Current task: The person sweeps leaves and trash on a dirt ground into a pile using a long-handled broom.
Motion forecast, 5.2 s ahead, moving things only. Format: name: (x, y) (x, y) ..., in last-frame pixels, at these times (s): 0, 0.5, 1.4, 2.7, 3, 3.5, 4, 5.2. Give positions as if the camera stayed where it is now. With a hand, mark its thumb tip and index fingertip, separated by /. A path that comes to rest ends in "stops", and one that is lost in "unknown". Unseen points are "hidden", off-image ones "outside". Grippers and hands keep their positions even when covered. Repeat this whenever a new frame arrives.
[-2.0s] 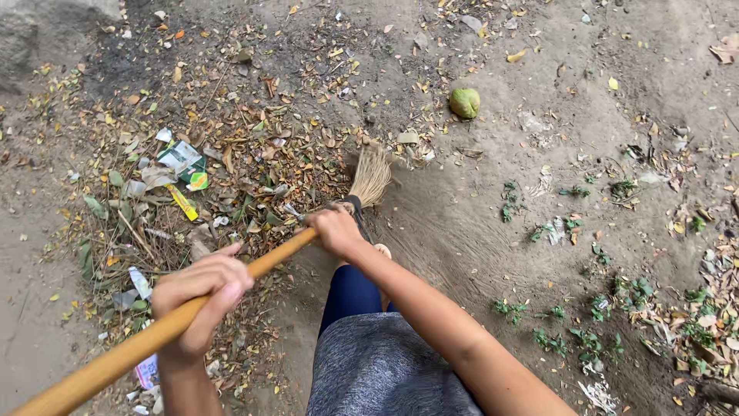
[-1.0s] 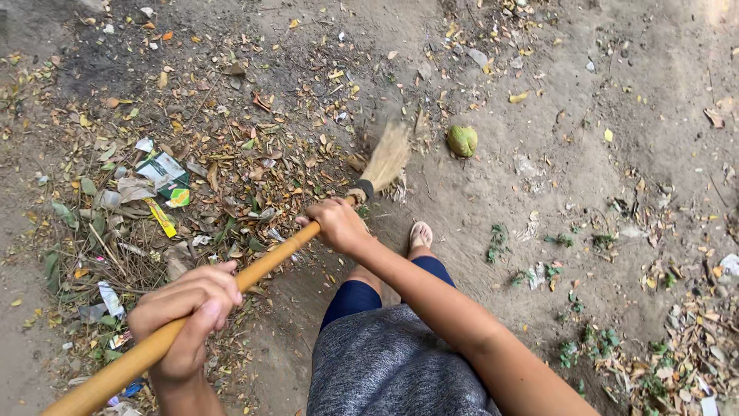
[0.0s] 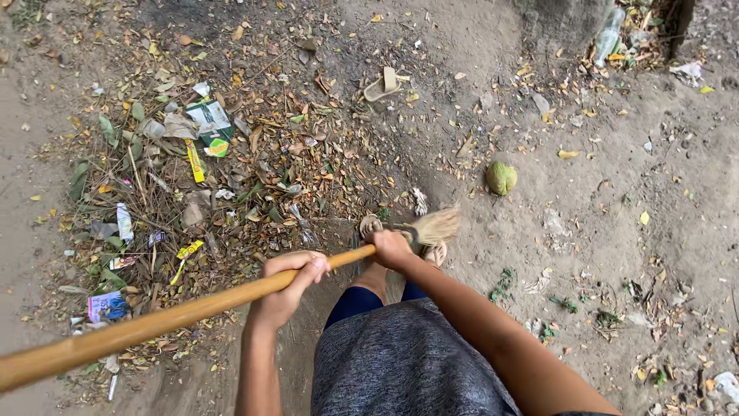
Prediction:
long-handled straw broom: (341, 260) (376, 234) (403, 152) (343, 87) (223, 70) (310, 25) (345, 50) outside
left hand: (319, 258)/(323, 273) (361, 236)/(370, 239) (418, 135)/(424, 137) (316, 34)/(328, 43) (108, 52)/(140, 81) outside (373, 14)/(396, 22) outside
right hand: (365, 243)/(363, 243) (406, 223)/(404, 218) (413, 147)/(410, 143) (383, 92)/(382, 91) (259, 86)/(258, 84) (339, 42)/(341, 41) (339, 67)/(333, 65) outside

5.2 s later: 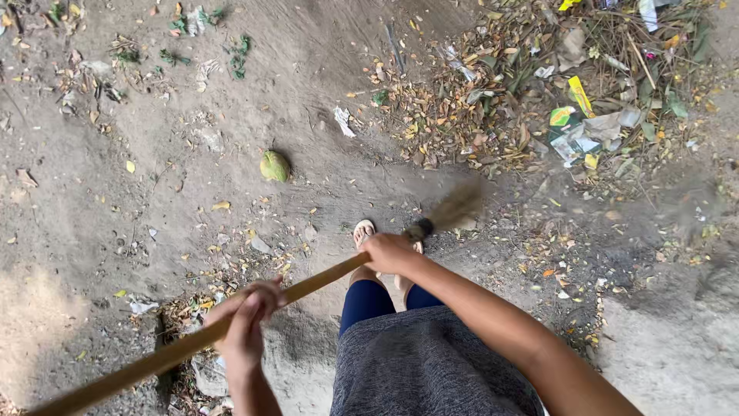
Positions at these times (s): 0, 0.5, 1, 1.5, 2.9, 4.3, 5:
long-handled straw broom: (323, 277) (308, 247) (219, 208) (290, 133) (286, 34) (276, 54) (319, 123)
left hand: (254, 296)/(267, 318) (261, 247)/(273, 262) (151, 237)/(166, 258) (219, 116)/(223, 132) outside/(197, 7) (179, 7)/(191, 26) (244, 113)/(256, 126)
right hand: (365, 265)/(366, 263) (358, 231)/(360, 228) (251, 194)/(261, 194) (331, 144)/(333, 142) (322, 66)/(323, 67) (320, 79)/(314, 81) (364, 132)/(368, 126)

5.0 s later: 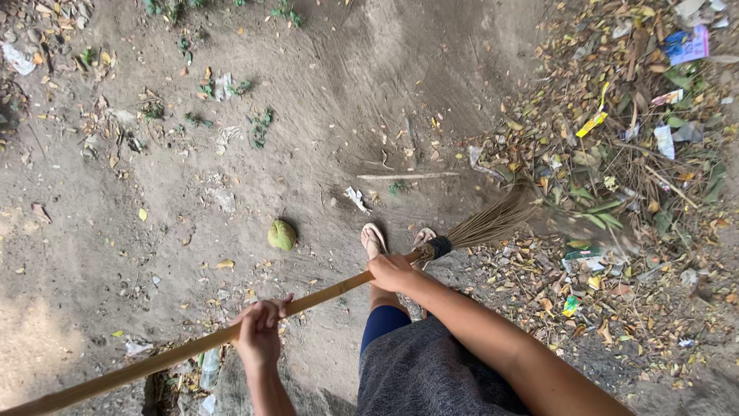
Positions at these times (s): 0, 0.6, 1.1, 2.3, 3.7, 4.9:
long-handled straw broom: (329, 292) (365, 239) (380, 231) (291, 183) (402, 53) (524, 221)
left hand: (259, 310)/(268, 326) (328, 226)/(325, 247) (370, 245)/(366, 271) (249, 188)/(259, 209) outside/(402, 16) (583, 222)/(566, 218)
right hand: (371, 282)/(376, 274) (414, 237)/(416, 235) (395, 214)/(397, 214) (310, 173)/(322, 181) (420, 80)/(420, 87) (506, 235)/(506, 235)

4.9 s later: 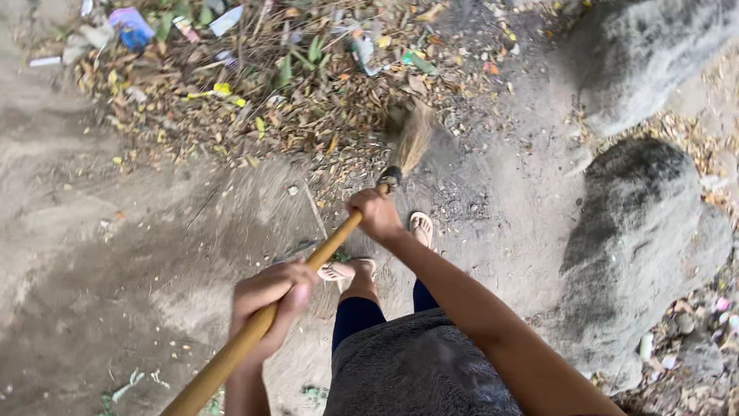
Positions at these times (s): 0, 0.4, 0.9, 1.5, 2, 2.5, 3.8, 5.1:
long-handled straw broom: (329, 245) (451, 249) (445, 182) (432, 88) (516, 96) outside outside outside
left hand: (303, 284)/(304, 290) (481, 237)/(477, 252) (485, 191)/(475, 213) (462, 50)/(459, 63) (581, 34)/(578, 50) outside outside outside
right hand: (354, 209)/(354, 210) (478, 247)/(480, 250) (424, 172)/(427, 169) (427, 100)/(427, 105) (548, 125)/(544, 126) outside outside outside

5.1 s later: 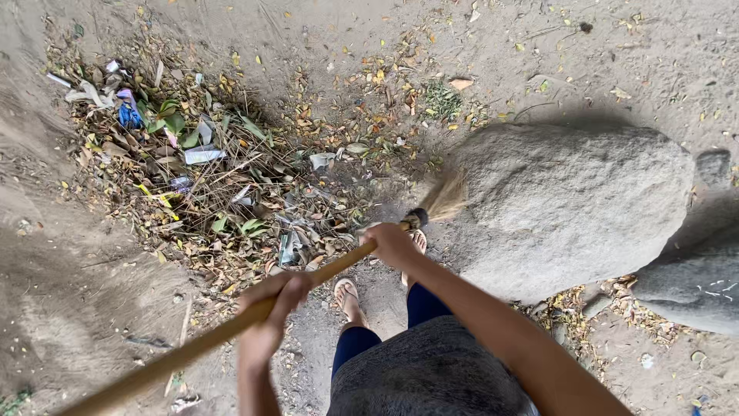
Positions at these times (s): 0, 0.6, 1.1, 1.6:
long-handled straw broom: (329, 270) (403, 192) (341, 178) (471, 48)
left hand: (299, 279)/(310, 287) (381, 184)/(388, 196) (249, 213)/(249, 233) outside
right hand: (371, 246)/(364, 247) (423, 182)/(424, 181) (351, 170)/(367, 181) (494, 86)/(495, 86)

